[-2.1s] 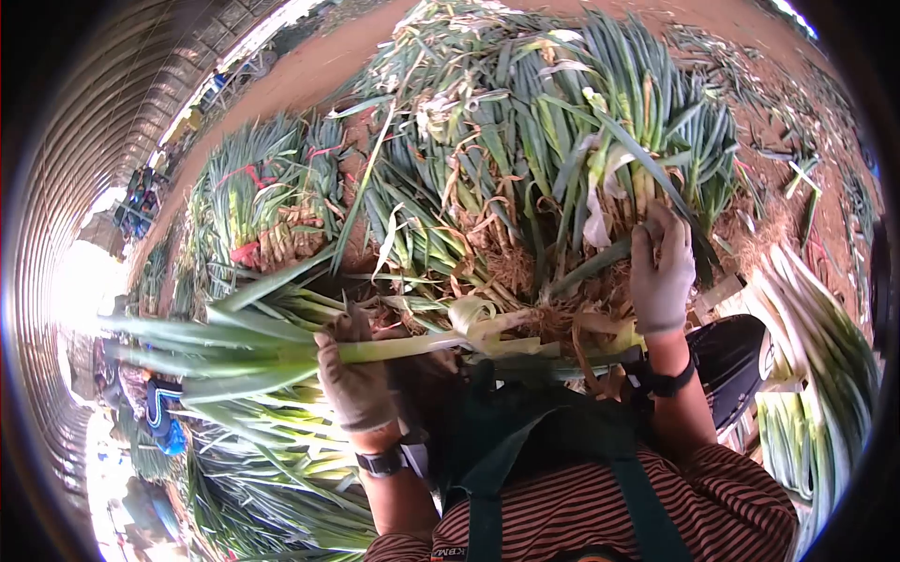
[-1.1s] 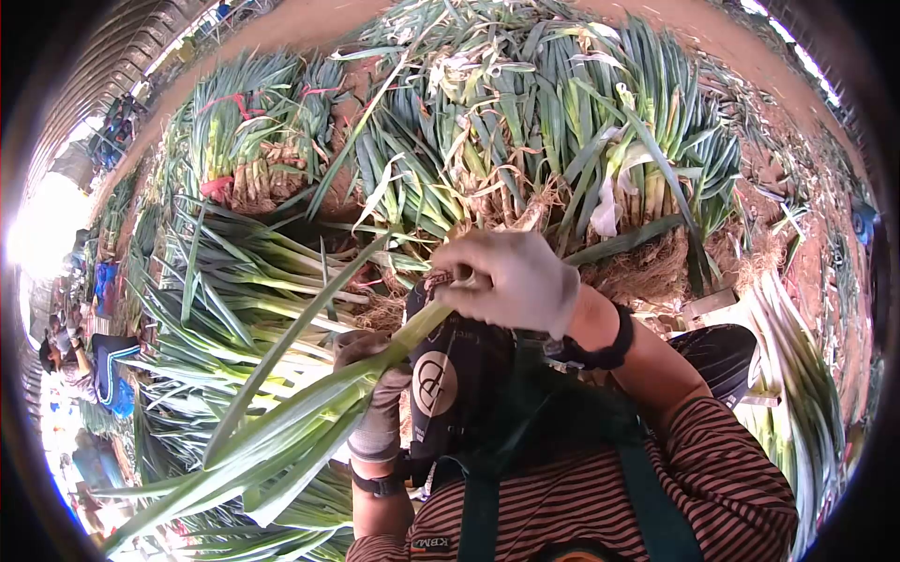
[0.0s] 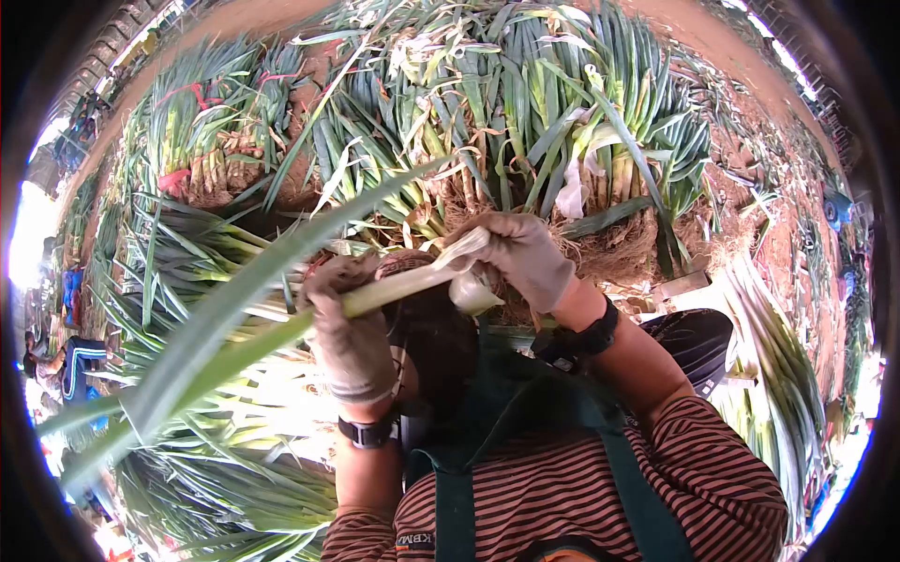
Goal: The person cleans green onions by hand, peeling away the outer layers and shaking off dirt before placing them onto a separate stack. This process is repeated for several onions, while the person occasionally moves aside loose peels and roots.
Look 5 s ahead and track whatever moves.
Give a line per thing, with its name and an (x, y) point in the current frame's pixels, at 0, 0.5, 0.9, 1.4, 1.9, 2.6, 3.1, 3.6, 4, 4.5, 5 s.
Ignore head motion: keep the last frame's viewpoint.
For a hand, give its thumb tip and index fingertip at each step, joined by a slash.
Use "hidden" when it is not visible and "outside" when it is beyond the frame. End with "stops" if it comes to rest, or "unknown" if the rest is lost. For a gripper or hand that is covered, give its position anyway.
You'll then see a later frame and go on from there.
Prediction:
green onion: (345, 305) (297, 302) (328, 284) (341, 305) (312, 308) (338, 329) (360, 305) (304, 286) (281, 316) (278, 324) (277, 327)
left hand: (313, 299)/(337, 267) (241, 266)/(260, 260) (276, 229)/(292, 252) (268, 235)/(281, 251) (236, 252)/(258, 267) (250, 257)/(270, 260) (285, 235)/(300, 257) (228, 245)/(250, 257) (197, 281)/(226, 295) (200, 294)/(220, 289) (213, 295)/(233, 301)
right hand: (468, 247)/(456, 247) (622, 270)/(622, 250) (465, 338)/(451, 320) (614, 382)/(595, 376) (654, 325)/(639, 287) (543, 370)/(499, 424) (672, 405)/(634, 409) (607, 353)/(616, 325) (461, 322)/(464, 304) (580, 259)/(569, 252) (462, 311)/(466, 300)

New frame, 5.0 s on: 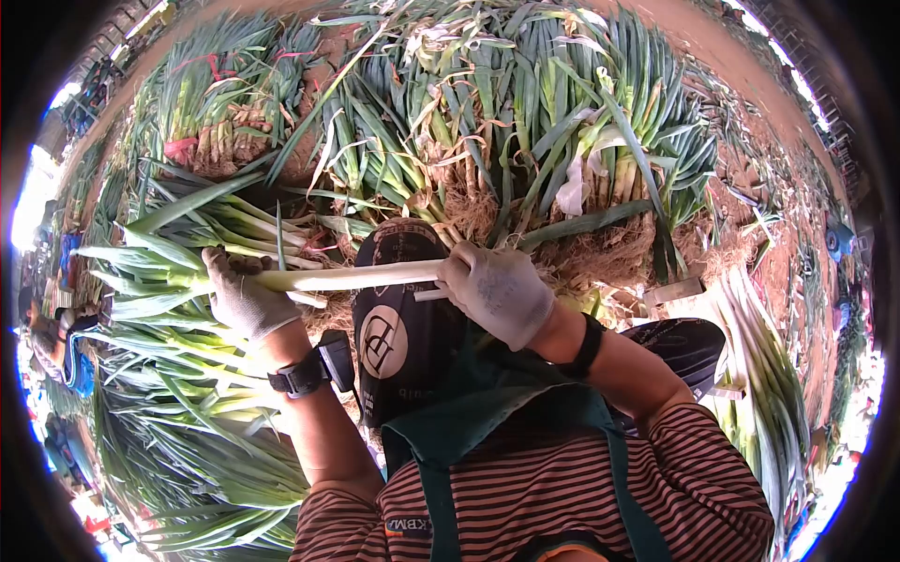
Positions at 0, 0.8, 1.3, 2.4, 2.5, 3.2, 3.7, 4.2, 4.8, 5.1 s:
green onion: (267, 281) (173, 311) (218, 237) stops
green onion: hidden (408, 178) (414, 195) (442, 115) (470, 112) (394, 131) (382, 151) (380, 148) (365, 158) (361, 181)
left hand: (209, 249)/(227, 257) (128, 290)/(142, 294) (231, 324)/(224, 326) (470, 154)/(479, 158) (479, 182)/(491, 189) (390, 100)/(410, 110) (390, 137)/(408, 123) (460, 182)/(467, 185) (376, 170)/(415, 160) (393, 187)/(390, 167)
right hand: (452, 287)/(457, 276) (555, 265)/(561, 241) (458, 250)/(467, 250) (531, 306)/(535, 297) (550, 299)/(535, 306) (557, 282)/(579, 268) (533, 311)/(547, 301) (575, 306)/(525, 329) (567, 319)/(530, 333) (554, 262)/(563, 241)

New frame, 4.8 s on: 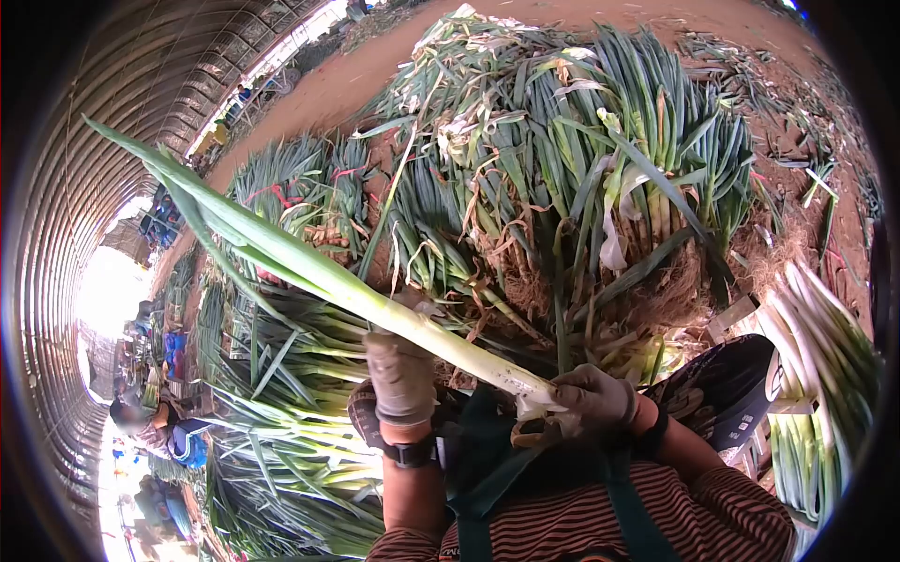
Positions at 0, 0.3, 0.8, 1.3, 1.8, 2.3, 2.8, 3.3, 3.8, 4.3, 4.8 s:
green onion: (380, 311) (389, 320) (358, 395) (341, 409) (325, 392) (362, 388) (358, 376) (267, 417) (230, 421) hidden hidden
left hand: (379, 326)/(414, 302) (396, 330)/(402, 309) (353, 408)/(370, 379) (289, 390)/(310, 365) (280, 375)/(294, 370) (314, 351)/(335, 348) (304, 351)/(322, 357) (199, 419)/(216, 411) (182, 400)/(195, 388) (288, 425)/(292, 428) (330, 334)/(344, 332)
right hand: (555, 396)/(540, 407) (540, 351)/(552, 328) (437, 396)/(448, 391) (431, 440)/(419, 405) (417, 427)/(429, 441) (541, 462)/(560, 469) (750, 434)/(731, 430) (456, 471)/(427, 404) (581, 338)/(585, 328) (515, 330)/(525, 330) (505, 343)/(522, 331)

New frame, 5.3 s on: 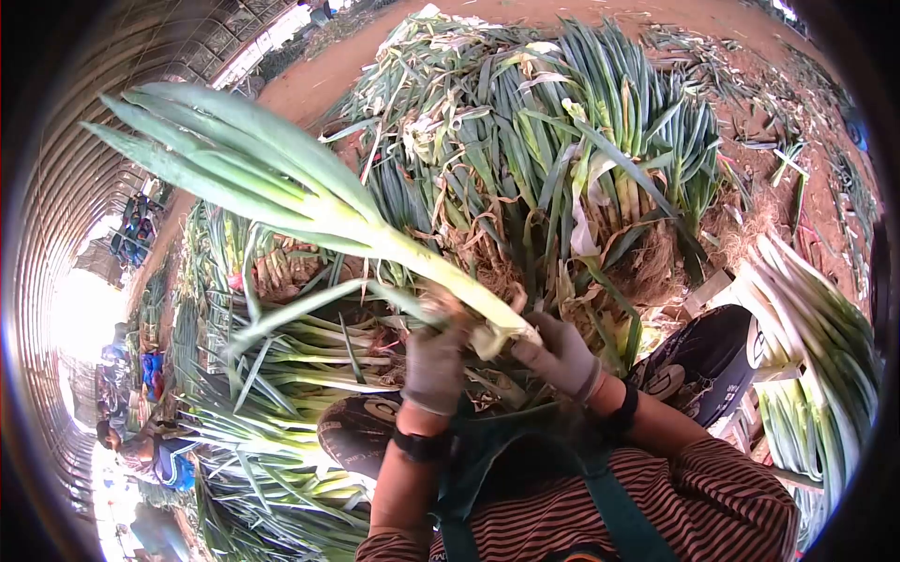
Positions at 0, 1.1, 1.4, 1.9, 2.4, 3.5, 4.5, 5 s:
green onion: (387, 244) (379, 260) (383, 257) (424, 246) (427, 222) (311, 364) (290, 386) (246, 458)
left hand: (474, 318)/(483, 324) (456, 319)/(464, 322) (370, 260)/(394, 243) (445, 278)/(454, 287) (442, 384)/(441, 372) (291, 357)/(313, 351) (225, 387)/(251, 382) (205, 454)/(224, 448)
right hand: (514, 347)/(512, 329) (534, 337)/(517, 331) (523, 352)/(502, 363) (524, 330)/(527, 303) (535, 320)/(534, 292) (420, 412)/(443, 415) (730, 243)/(717, 260) (540, 341)/(535, 321)

